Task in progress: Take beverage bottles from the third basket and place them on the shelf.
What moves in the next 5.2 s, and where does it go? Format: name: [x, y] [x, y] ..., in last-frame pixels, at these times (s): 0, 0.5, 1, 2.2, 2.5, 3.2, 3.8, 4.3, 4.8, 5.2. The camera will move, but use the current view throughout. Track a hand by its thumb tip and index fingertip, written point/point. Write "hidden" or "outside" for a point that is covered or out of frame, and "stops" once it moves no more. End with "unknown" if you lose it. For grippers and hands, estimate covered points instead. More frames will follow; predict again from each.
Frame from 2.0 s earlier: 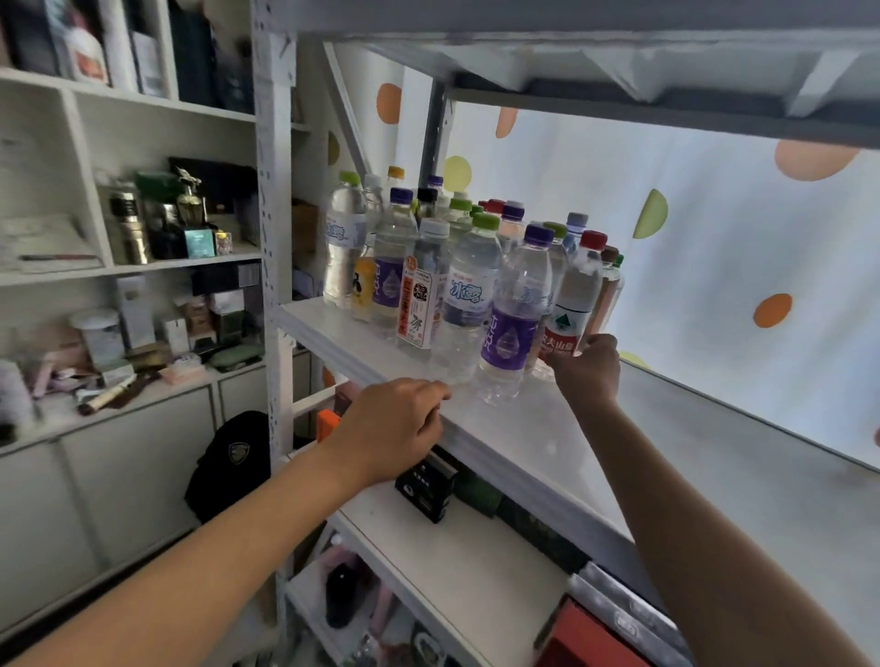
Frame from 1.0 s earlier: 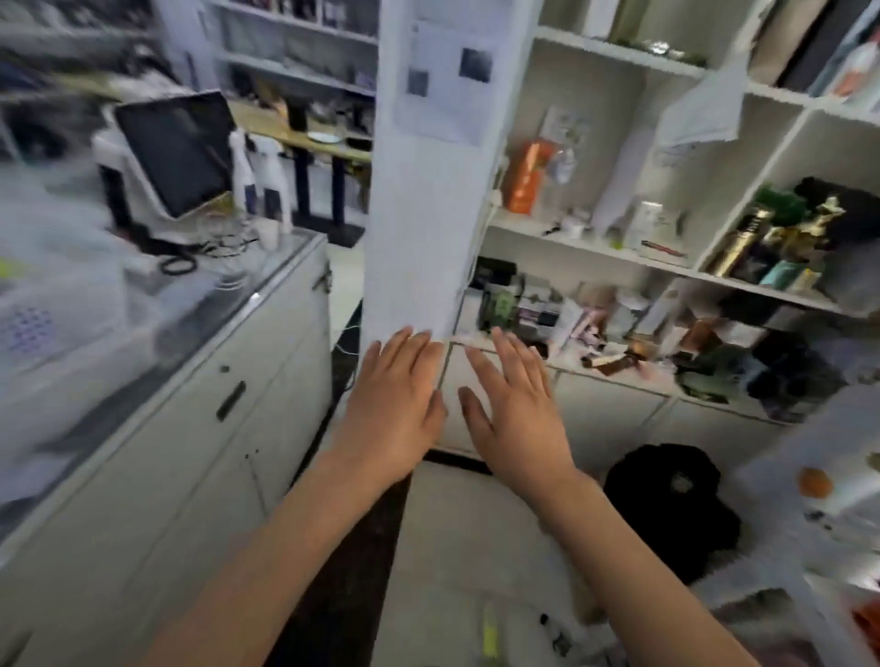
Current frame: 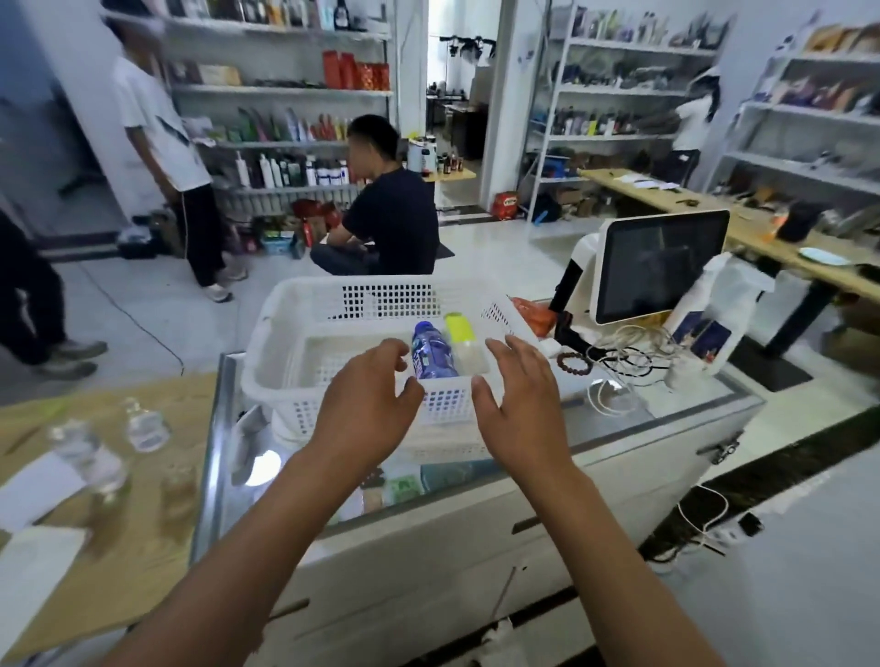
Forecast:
blue Mizone drink bottle: [433, 358] [433, 358] [436, 358] [421, 353] [425, 354] [441, 274] [600, 277] outside hidden hidden
jasmine tea bottle with yellow-green label: [463, 341] [463, 341] [462, 338] [464, 345] [465, 346] [477, 283] [694, 329] hidden hidden hidden
left hand: [415, 375]/[407, 346] [413, 336]/[396, 343] [446, 365]/[430, 376] [437, 368]/[414, 356] [447, 373]/[419, 361] [455, 314]/[431, 301] [609, 352]/[593, 308] outside unknown
right hand: [477, 376]/[490, 341] [458, 324]/[466, 298] [455, 362]/[477, 347] [454, 358]/[474, 350] [448, 368]/[473, 358] [457, 299]/[478, 309] [624, 343]/[674, 360] outside unknown

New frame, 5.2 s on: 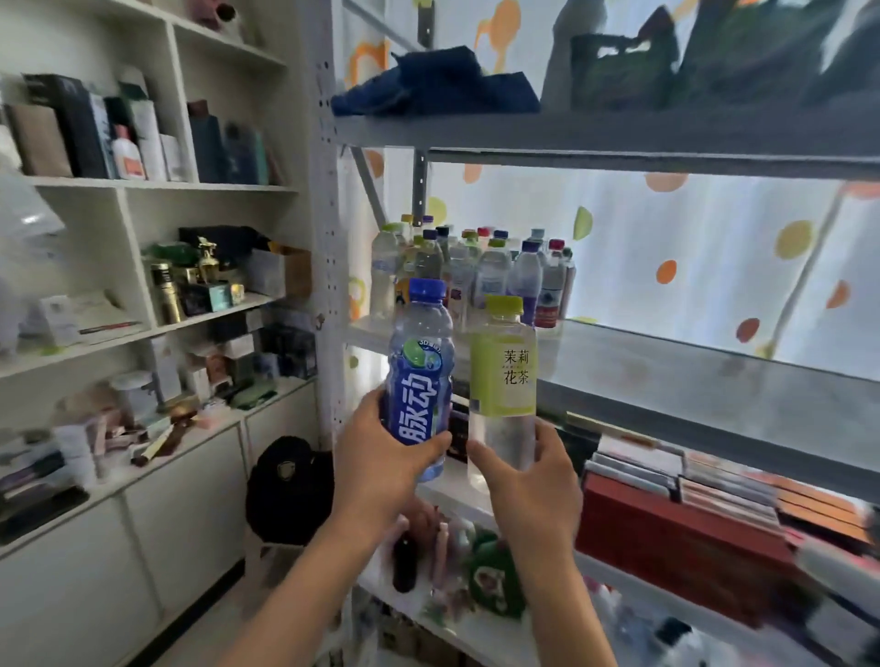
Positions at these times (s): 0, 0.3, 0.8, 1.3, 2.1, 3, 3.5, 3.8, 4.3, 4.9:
blue Mizone drink bottle: [419, 381] [480, 360] [547, 329] [578, 307] [566, 306] [561, 300] [552, 300] stops
jasmine tea bottle with yellow-green label: [502, 389] [538, 360] [601, 322] [642, 300] [632, 309] [617, 312] [589, 317] [567, 316] [555, 311] [552, 311]
left hand: [456, 439]/[407, 392] [503, 409]/[465, 369] [565, 374]/[532, 339] [600, 337]/[564, 315] [568, 337]/[546, 321] [555, 339]/[546, 323] [528, 358]/[524, 347] [521, 371]/[522, 364] [519, 369]/[522, 364] [512, 404]/[518, 363]
right hand: [470, 438]/[512, 415] [510, 400]/[544, 395] [571, 359]/[608, 351] [614, 332]/[648, 323] [603, 337]/[632, 332] [591, 346]/[626, 337] [553, 351]/[597, 342] [549, 359]/[575, 346] [543, 349]/[565, 340] [543, 396]/[555, 375]

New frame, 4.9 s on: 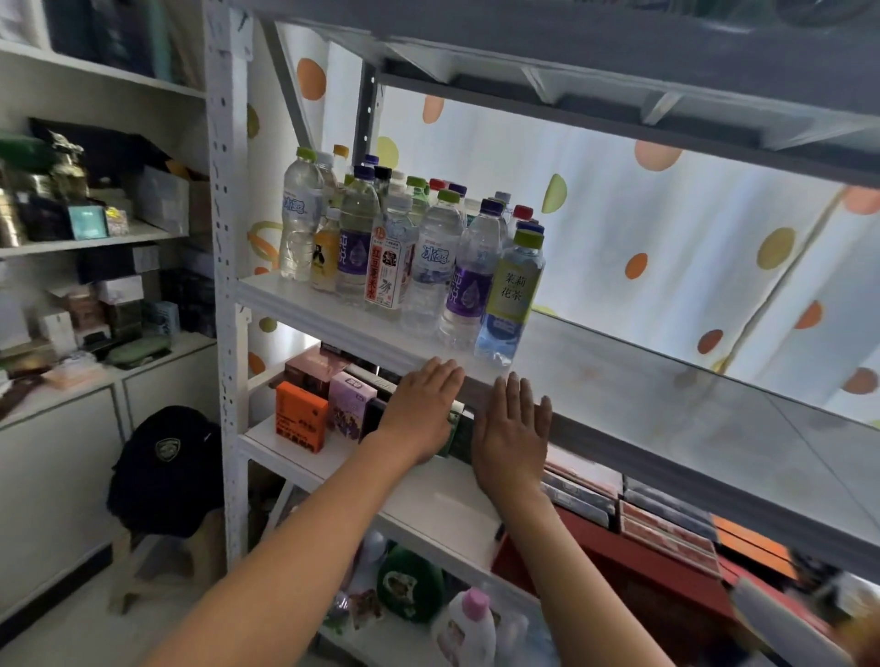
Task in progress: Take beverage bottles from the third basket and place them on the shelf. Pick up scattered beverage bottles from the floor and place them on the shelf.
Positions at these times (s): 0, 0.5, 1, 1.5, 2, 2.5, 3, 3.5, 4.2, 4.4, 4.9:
clear water bottle with white cap: hidden hidden outside outside outside outside outside outside outside outside [147, 578]
white-capped tea bottle with flower label: hidden hidden outside outside outside outside outside outside outside [173, 647] [234, 545]
left hand: [444, 411]/[459, 359] [356, 481]/[346, 433] [287, 641]/[260, 596] outside outside outside outside outside outside outside [193, 598]/[164, 580]
right hand: [485, 405]/[503, 378] [380, 487]/[389, 446] [313, 647]/[312, 594] outside outside outside outside outside [193, 663]/outside [188, 627]/[166, 645] [245, 542]/[224, 545]

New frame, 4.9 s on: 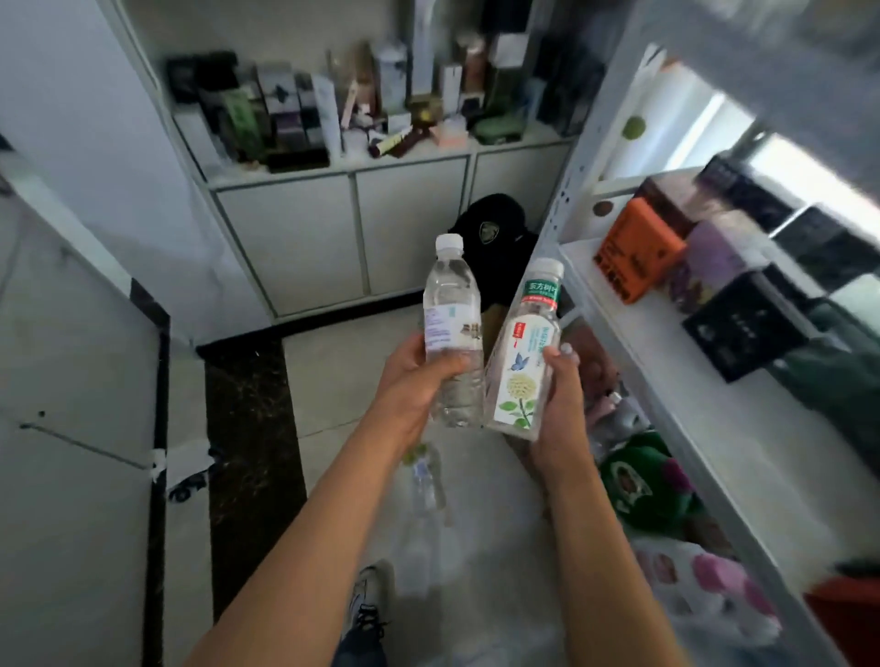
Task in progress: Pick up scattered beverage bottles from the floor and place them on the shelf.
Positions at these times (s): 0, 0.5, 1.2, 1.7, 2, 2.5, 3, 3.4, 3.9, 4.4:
clear water bottle with white cap: [452, 331] outside hidden hidden hidden hidden hidden outside outside outside
white-capped tea bottle with flower label: [525, 349] outside hidden hidden hidden outside outside outside stops
left hand: [475, 372]/[458, 340] [858, 339]/[798, 206] unknown
right hand: [535, 353]/[514, 343] outside unknown

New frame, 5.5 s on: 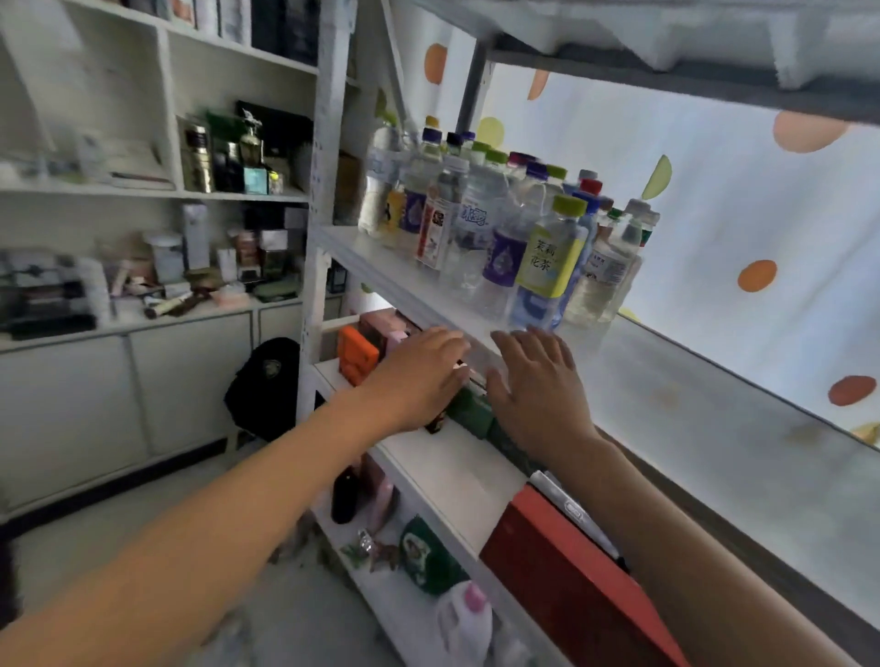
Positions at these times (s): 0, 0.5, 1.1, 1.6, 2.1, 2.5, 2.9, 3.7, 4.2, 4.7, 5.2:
jasmine tea bottle with torn yellow-green label: hidden [197, 620] [197, 620] [197, 620] [197, 620] [188, 620] [177, 653] [182, 538] [161, 443] [211, 311] [353, 261]
clear water bottle with green cap: hidden [231, 657] [231, 657] [231, 657] [231, 657] [228, 656] [236, 639] [227, 520] [222, 432] [266, 299] [402, 250]
left hand: [470, 365]/[469, 338] [299, 409]/[290, 397] [236, 481]/[232, 472] [176, 594]/[179, 587] [181, 632]/[197, 600] [188, 614]/[199, 604] [187, 649]/[170, 644] [177, 517]/[173, 511] [196, 436]/[165, 418] [244, 312]/[200, 272] [378, 274]/[334, 213]
right hand: [490, 368]/[494, 338] [330, 420]/[329, 400] [271, 488]/[270, 466] [225, 556]/[230, 542] [221, 647]/[244, 640] [214, 662]/[235, 654] [223, 644]/[241, 641] [208, 541]/[215, 528] [207, 442]/[202, 433] [254, 317]/[272, 297] [388, 277]/[420, 255]

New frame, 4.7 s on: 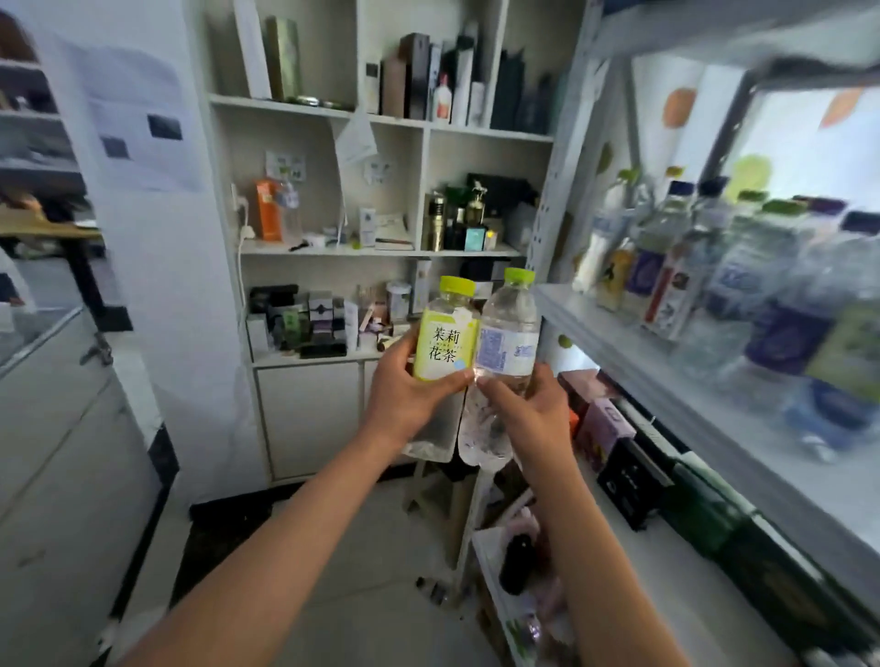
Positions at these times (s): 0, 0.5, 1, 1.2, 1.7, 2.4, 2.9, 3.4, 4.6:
jasmine tea bottle with torn yellow-green label: [441, 366] [584, 330] [870, 335] outside outside outside outside outside outside
clear water bottle with green cap: [499, 369] [672, 332] outside outside outside outside outside outside outside
left hand: [472, 374]/[440, 333] [622, 355]/[576, 285] outside outside outside outside outside outside outside
right hand: [480, 380]/[496, 361] [632, 358]/[676, 336] outside outside outside outside outside outside outside

